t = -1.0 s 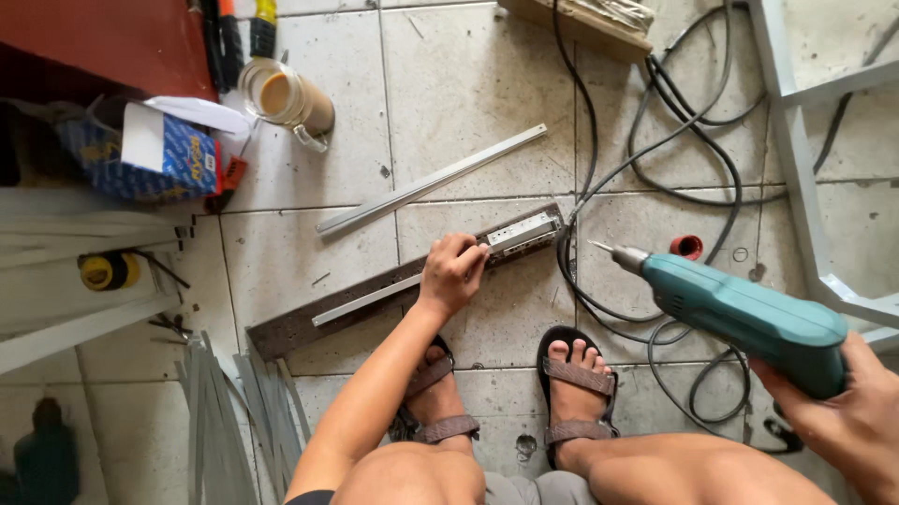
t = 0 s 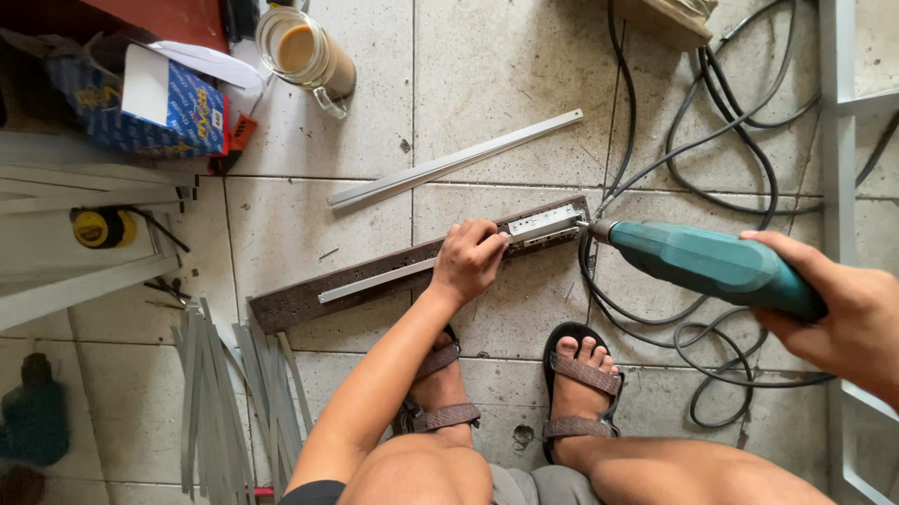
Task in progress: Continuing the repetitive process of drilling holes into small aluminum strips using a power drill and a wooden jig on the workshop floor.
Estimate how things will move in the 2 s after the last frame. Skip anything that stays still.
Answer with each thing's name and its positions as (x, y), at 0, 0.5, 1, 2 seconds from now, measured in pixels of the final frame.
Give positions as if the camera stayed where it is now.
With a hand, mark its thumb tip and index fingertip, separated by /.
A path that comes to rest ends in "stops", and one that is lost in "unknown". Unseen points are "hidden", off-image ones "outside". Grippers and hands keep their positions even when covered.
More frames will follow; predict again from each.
teal power drill: (709, 264) (652, 282) (653, 280) (653, 274)
right hand: (759, 312)/(753, 237) (722, 329)/(664, 255) (730, 326)/(666, 254) (741, 321)/(666, 249)

